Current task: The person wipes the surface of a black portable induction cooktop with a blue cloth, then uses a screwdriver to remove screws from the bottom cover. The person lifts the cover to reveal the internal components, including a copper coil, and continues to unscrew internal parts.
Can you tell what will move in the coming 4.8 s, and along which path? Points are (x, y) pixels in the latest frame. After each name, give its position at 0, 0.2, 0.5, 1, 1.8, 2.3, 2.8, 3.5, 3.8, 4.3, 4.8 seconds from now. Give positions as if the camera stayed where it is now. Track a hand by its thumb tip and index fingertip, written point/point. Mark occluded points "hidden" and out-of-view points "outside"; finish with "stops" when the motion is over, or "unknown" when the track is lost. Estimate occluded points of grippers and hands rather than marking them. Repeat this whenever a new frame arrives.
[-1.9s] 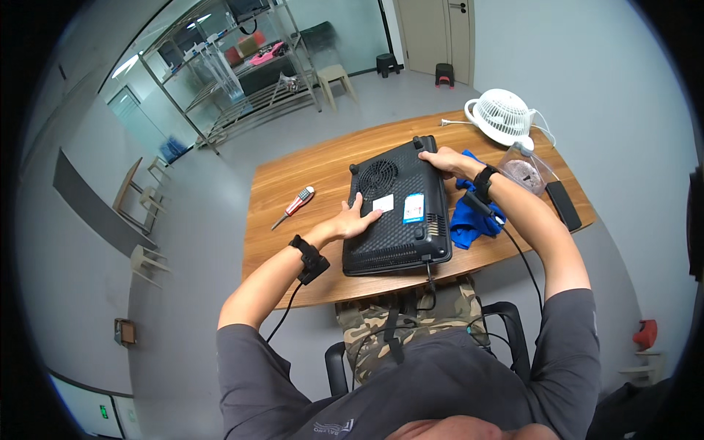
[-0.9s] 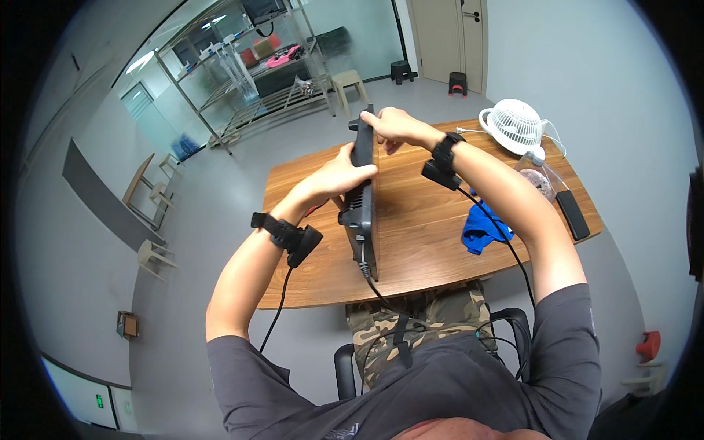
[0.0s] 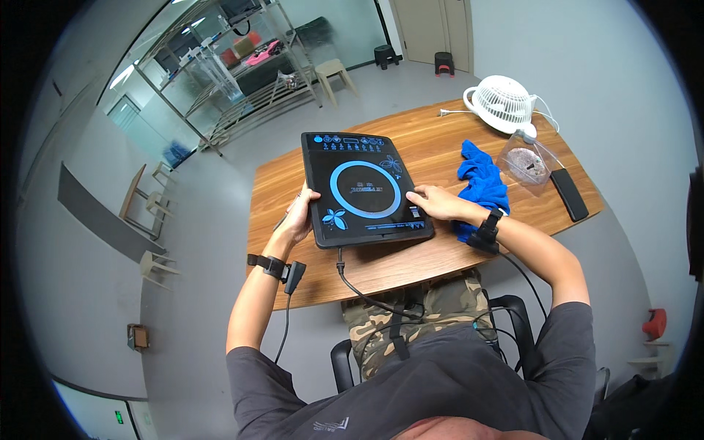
blue cloth: (482, 188) (482, 188) (482, 188) (482, 188) (402, 195) (391, 166) (381, 154) (366, 192) (360, 171) (333, 171) (336, 171)
left hand: (319, 190)/(321, 178) (330, 194)/(335, 193) (338, 214)/(342, 218) (335, 212)/(311, 195) (344, 215)/(319, 200) (347, 219)/(323, 202) stops
right hand: (407, 193)/(414, 195) (413, 199)/(424, 194) (412, 209)/(425, 190) (446, 193)/(446, 171) (403, 199)/(404, 169) (388, 175)/(387, 151) (372, 159)/(377, 135) (376, 213)/(364, 189) (356, 181)/(351, 158) (325, 180)/(320, 161) (327, 180)/(323, 159)

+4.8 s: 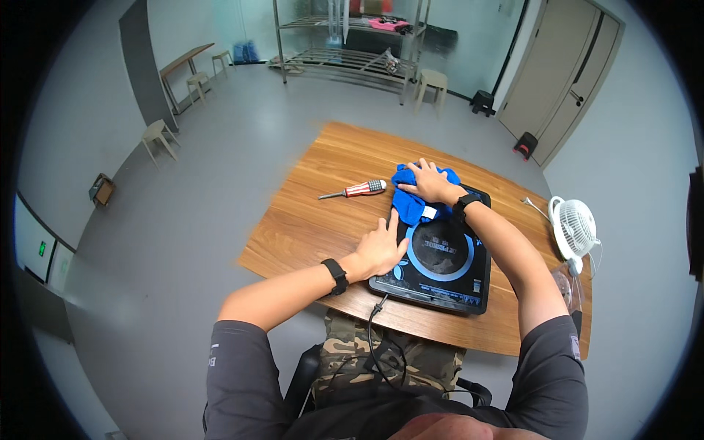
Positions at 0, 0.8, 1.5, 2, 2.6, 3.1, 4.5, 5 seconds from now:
black induction cooktop: (437, 242) (437, 242) (437, 242) (437, 242) (437, 242) (437, 242) (433, 227) (455, 220)
blue cloth: (420, 190) (416, 207) (424, 278) (491, 295) (527, 271) (540, 273) stops
left hand: (407, 240)/(391, 210) (377, 294)/(373, 240) (368, 288)/(384, 227) (364, 293)/(385, 240) (366, 293)/(384, 241) (368, 289)/(382, 242) (415, 185)/(393, 196) (481, 187)/(453, 189)
right hand: (399, 189)/(406, 166) (392, 210)/(393, 186) (398, 308)/(381, 285) (463, 321)/(449, 303) (509, 275)/(510, 252) (495, 239)/(503, 231) (458, 241)/(462, 244) (459, 242)/(458, 245)

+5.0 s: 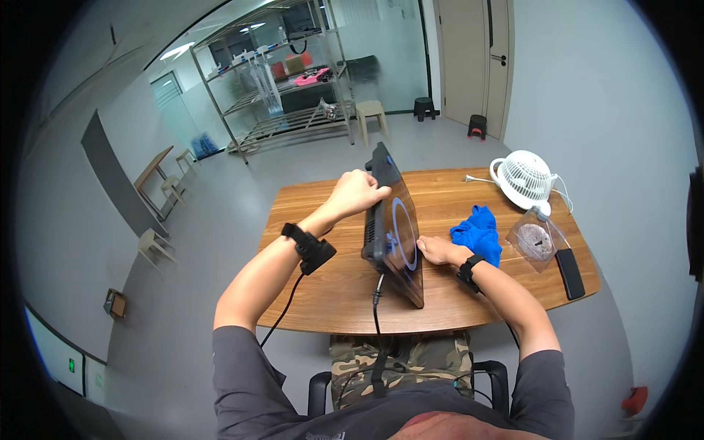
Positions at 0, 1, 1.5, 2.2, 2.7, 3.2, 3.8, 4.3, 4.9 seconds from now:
black induction cooktop: (393, 225) (443, 223) (449, 233) (402, 253) (396, 252) stops
red and white screwdriver: (310, 234) (310, 234) (310, 234) (310, 234) (310, 234) (314, 231) (316, 236) (335, 210) (444, 259)
left hand: (387, 190)/(365, 202) (440, 189)/(429, 194) (417, 230)/(401, 221) (378, 256)/(366, 233) (373, 255)/(362, 233) (317, 236)/(314, 224) (309, 243)/(307, 234) (334, 219)/(327, 218) (443, 272)/(436, 260)
right hand: (415, 243)/(419, 245) (456, 183)/(467, 197) (486, 203)/(484, 219) (438, 231)/(455, 252) (427, 233)/(445, 249) (425, 235)/(440, 247) (424, 232)/(440, 248) (424, 231)/(437, 247) (421, 245)/(429, 244)

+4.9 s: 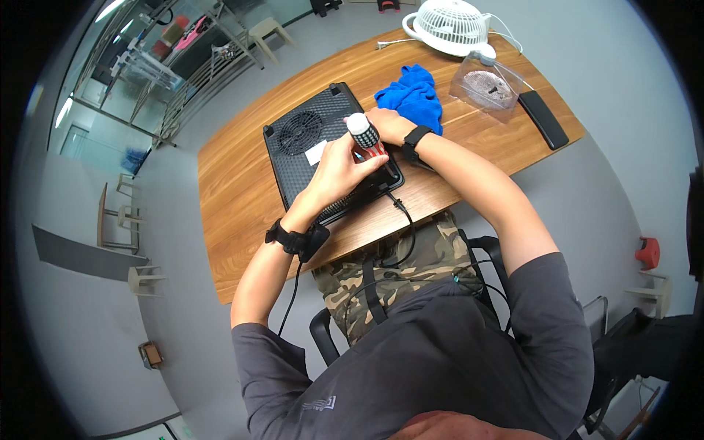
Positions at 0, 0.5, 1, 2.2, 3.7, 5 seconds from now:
red and white screwdriver: (370, 145) (381, 147) (388, 145) (378, 147) stops
left hand: (382, 158)/(369, 147) (391, 161)/(379, 151) (399, 160)/(384, 147) (397, 160)/(385, 144) (397, 161)/(384, 150) (398, 164)/(384, 154)
right hand: (353, 135)/(364, 130) (362, 133)/(368, 132) (353, 129)/(368, 131) (357, 139)/(381, 123) (381, 140)/(384, 119) (368, 142)/(376, 117)

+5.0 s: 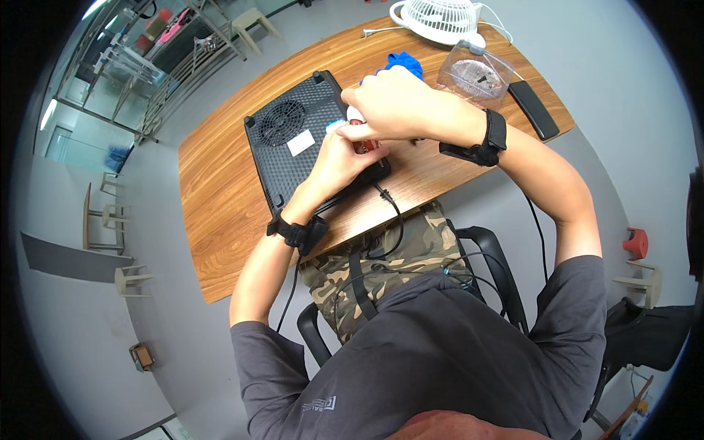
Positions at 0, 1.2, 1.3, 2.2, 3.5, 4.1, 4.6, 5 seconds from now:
red and white screwdriver: (364, 135) (360, 134) (360, 135) (361, 132) (335, 123) (248, 204) (248, 210) (251, 211)
left hand: (384, 154)/(369, 143) (382, 144)/(371, 132) (381, 144)/(371, 134) (380, 150)/(365, 143) (357, 161)/(353, 152) (241, 217)/(239, 214) (245, 219)/(244, 214) (243, 217)/(240, 207)
right hand: (353, 131)/(361, 105) (360, 127)/(363, 103) (358, 129)/(363, 105) (354, 128)/(360, 104) (322, 109)/(332, 82) (236, 199)/(237, 173) (240, 208)/(238, 186) (239, 208)/(242, 187)

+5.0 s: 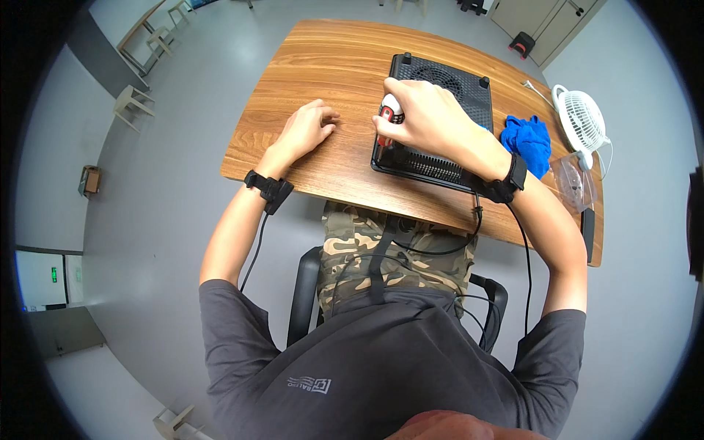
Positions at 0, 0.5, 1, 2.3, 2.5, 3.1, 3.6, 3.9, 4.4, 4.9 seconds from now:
red and white screwdriver: (385, 130) (384, 125) (382, 126) (378, 122) (376, 119) (372, 120) stops
left hand: (332, 125)/(334, 114) (385, 138)/(388, 130) (398, 142)/(385, 116) (386, 142)/(378, 129) (386, 137)/(383, 131) (383, 134)/(379, 129) (380, 135)/(376, 129) (374, 144)/(372, 132) (377, 136)/(377, 131) (379, 141)/(379, 131)
right hand: (380, 117)/(395, 104) (368, 116)/(405, 119) (376, 112)/(393, 109) (370, 116)/(390, 100) (372, 112)/(393, 101) (373, 117)/(380, 97) (363, 119)/(376, 100) (370, 119)/(377, 98) (367, 116)/(376, 95) (364, 120)/(377, 98)

